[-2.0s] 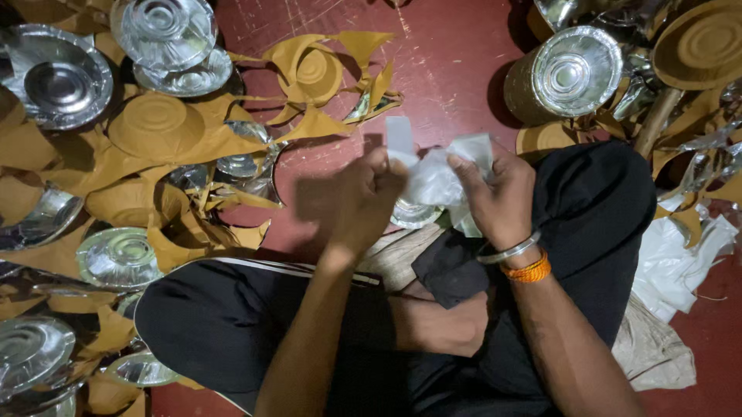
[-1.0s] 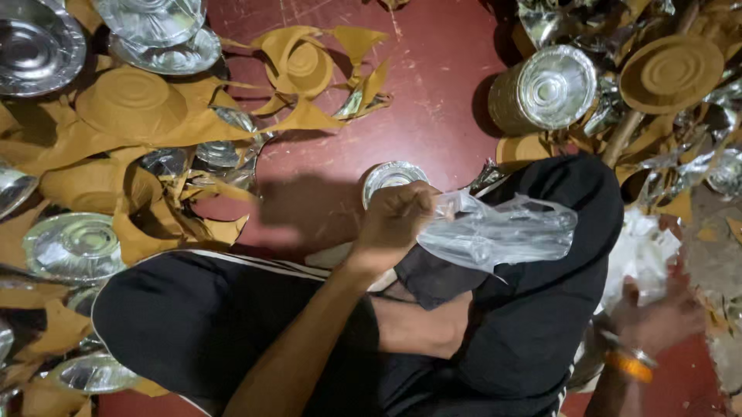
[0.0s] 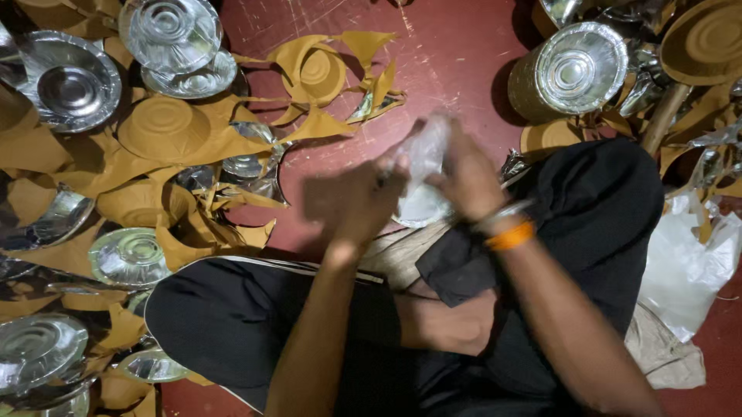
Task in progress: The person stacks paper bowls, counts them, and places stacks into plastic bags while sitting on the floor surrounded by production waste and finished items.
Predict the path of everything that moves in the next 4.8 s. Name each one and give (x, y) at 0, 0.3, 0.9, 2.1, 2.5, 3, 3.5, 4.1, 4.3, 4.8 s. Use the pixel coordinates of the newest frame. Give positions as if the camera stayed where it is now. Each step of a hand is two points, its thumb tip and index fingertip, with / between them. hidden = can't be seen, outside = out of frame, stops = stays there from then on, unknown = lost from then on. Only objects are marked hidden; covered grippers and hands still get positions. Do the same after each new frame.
small stack of foil paper bowls: (420, 204) (399, 168) (429, 164) (460, 174) (462, 204) (479, 178) hidden hidden hidden hidden
small stack of foil paper bowls: hidden hidden hidden hidden hidden hidden hidden (621, 77) (613, 82) (456, 159)
clear plastic bag: (422, 156) (428, 165) (444, 158) (442, 168) (445, 185) (457, 160) hidden hidden hidden hidden
left hand: (404, 166)/(404, 187) (359, 158)/(373, 150) (408, 172)/(398, 179) (389, 152)/(386, 154) (444, 166)/(435, 181) (460, 182)/(449, 189) (470, 182)/(460, 190) (424, 155)/(422, 171) (437, 157)/(437, 168) (447, 169)/(426, 141)
right hand: (421, 175)/(439, 123) (448, 169)/(443, 137) (477, 167)/(483, 155) (482, 196)/(467, 185) (451, 166)/(446, 160) (476, 141)/(470, 128) outside (622, 73)/(678, 37) (646, 69)/(673, 50) (495, 154)/(517, 126)

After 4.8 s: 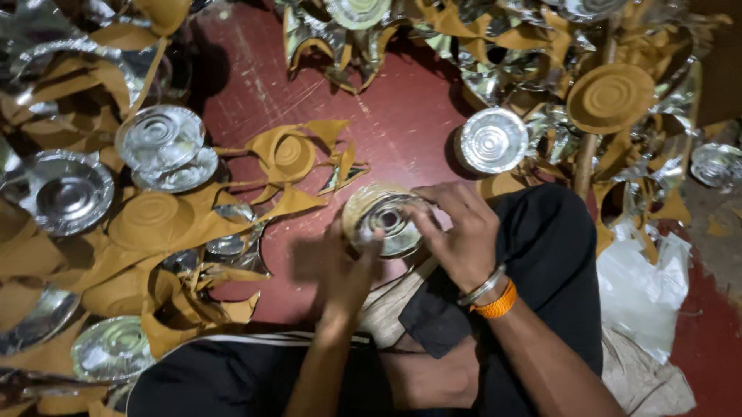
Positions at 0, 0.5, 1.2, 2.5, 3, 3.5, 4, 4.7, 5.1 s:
small stack of foil paper bowls: (383, 220) (368, 220) (357, 221) (358, 223) (367, 226) (396, 206) (390, 249) stops
thin whitish plastic bags: (641, 287) (641, 287) (641, 287) (641, 287) (641, 287) (641, 287) (641, 287) (402, 240) (410, 208)
left hand: (378, 228)/(360, 206) (371, 248)/(327, 200) (346, 245)/(294, 206) (346, 242)/(296, 206) (343, 241)/(297, 201) (395, 247)/(359, 203) (395, 235)/(381, 209) (369, 229)/(375, 217) (369, 232)/(364, 231)
right hand: (410, 213)/(420, 188) (409, 227)/(402, 221) (394, 250)/(397, 251) (403, 243)/(389, 210) (391, 235)/(392, 223) (428, 190)/(433, 172) (546, 261)/(564, 243) (422, 212)/(428, 180) (408, 209)/(410, 194)

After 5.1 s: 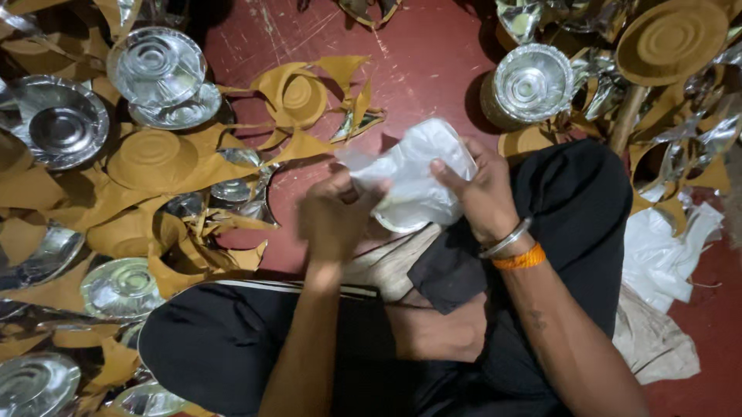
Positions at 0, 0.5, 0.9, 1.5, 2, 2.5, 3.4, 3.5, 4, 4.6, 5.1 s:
small stack of foil paper bowls: (403, 213) (403, 213) (403, 213) (403, 213) (403, 196) (404, 236) (414, 214) (403, 215) (407, 223) (410, 166) (402, 213)
clear plastic bag: (408, 176) (402, 208) (382, 216) (386, 224) (392, 186) (401, 226) (418, 197) (404, 204) (407, 216) (401, 172) (400, 204)
thin whitish plastic bags: (434, 162) (687, 202) (673, 263) stops
left hand: (386, 185)/(381, 184) (363, 169)/(374, 192) (383, 185)/(395, 190) (339, 160)/(355, 178) (348, 168)/(365, 170) (354, 173)/(364, 170) (407, 179)/(401, 179) (400, 175)/(394, 174) (402, 195)/(399, 189) (359, 168)/(352, 179) (398, 183)/(390, 182)
right hand: (432, 163)/(434, 147) (682, 236)/(714, 221) (481, 227)/(490, 192) (406, 206)/(405, 215) (424, 188)/(418, 139) (438, 174)/(429, 163) (424, 158)/(422, 160) (420, 193)/(416, 188) (415, 211)/(404, 201) (438, 212)/(420, 201) (408, 202)/(395, 186)

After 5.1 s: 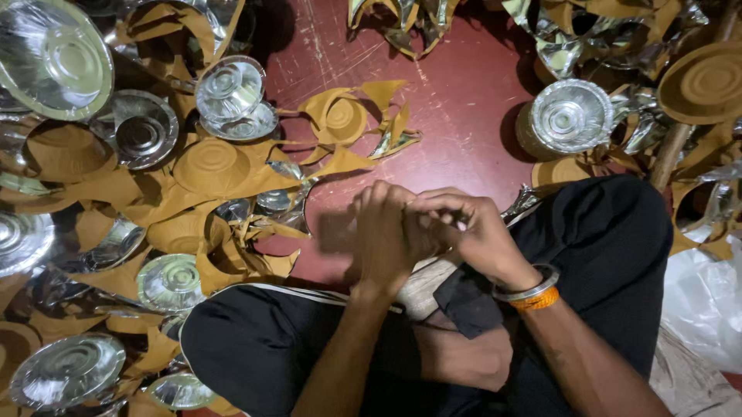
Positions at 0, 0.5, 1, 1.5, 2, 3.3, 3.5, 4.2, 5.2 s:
small stack of foil paper bowls: (424, 234) (436, 227) (474, 240) hidden hidden hidden hidden hidden hidden
tall stack of foil paper bowls: (566, 119) (566, 119) (566, 119) (566, 119) (511, 156) (390, 183) (391, 189) stops
clear plastic bag: (422, 226) (432, 223) (476, 231) hidden hidden hidden hidden hidden hidden
left hand: (420, 206)/(413, 204) (418, 199)/(408, 205) (472, 245)/(465, 238) (448, 206)/(440, 208) (429, 195)/(424, 196) (401, 211)/(334, 164) (396, 212)/(333, 169) stops
right hand: (430, 224)/(417, 208) (427, 222)/(424, 209) (474, 241)/(467, 202) outside (530, 169)/(546, 99) (460, 215)/(453, 201) (450, 218)/(444, 210) (453, 220)/(447, 197) (442, 227)/(451, 193)

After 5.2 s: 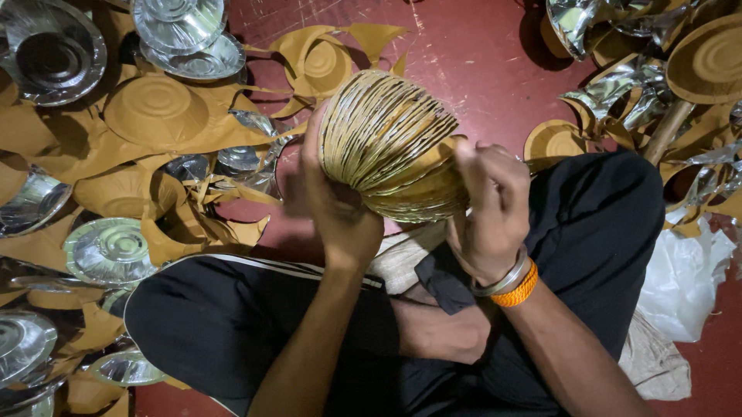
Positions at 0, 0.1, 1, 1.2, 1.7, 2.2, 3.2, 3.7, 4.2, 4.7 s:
small stack of foil paper bowls: hidden hidden (437, 188) (428, 187) (428, 187) (428, 187) (428, 187) (428, 187) (408, 157) (418, 152)
tall stack of foil paper bowls: (392, 146) (403, 147) (498, 101) stops
clear plastic bag: hidden hidden hidden hidden (470, 182) (425, 166) (412, 181) (437, 156) (431, 155) (432, 151)
thin whitish plastic bags: (686, 278) (686, 278) (686, 278) (708, 290) (480, 209) (443, 176) (513, 364) stops
left hand: (395, 165)/(319, 111) (404, 168)/(326, 107) (418, 191)/(408, 145) (451, 181)/(438, 135) (466, 181)/(467, 158) (392, 146)/(389, 157) (402, 145)/(395, 159) (401, 159)/(407, 155) (376, 143)/(391, 148) (403, 156)/(385, 160)
right hand: (448, 192)/(467, 153) (453, 177)/(465, 154) (486, 199)/(506, 166) (717, 278)/outside (484, 227)/(490, 200) (465, 141)/(463, 173) (411, 150)/(408, 144) (452, 148)/(449, 105) (468, 144)/(463, 104) (459, 167)/(471, 160)

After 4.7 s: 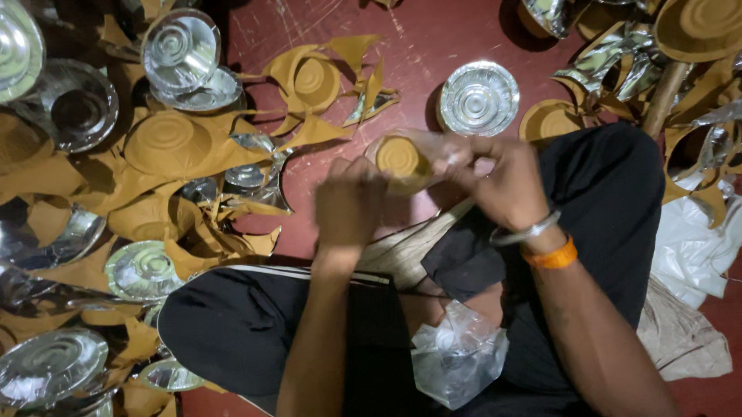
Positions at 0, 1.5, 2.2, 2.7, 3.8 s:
small stack of foil paper bowls: (401, 162) (418, 203) (430, 176) hidden hidden
tall stack of foil paper bowls: (478, 101) (478, 101) (478, 101) (478, 101) (429, 165)
clear plastic bag: (415, 160) (415, 190) (429, 159) hidden hidden
left hand: (387, 168)/(372, 173) (404, 158)/(401, 174) (426, 181)/(421, 186) (408, 117)/(402, 123) (434, 178)/(396, 131)
right hand: (445, 171)/(456, 163) (422, 163)/(418, 154) (459, 153)/(450, 148) outside (458, 153)/(480, 118)

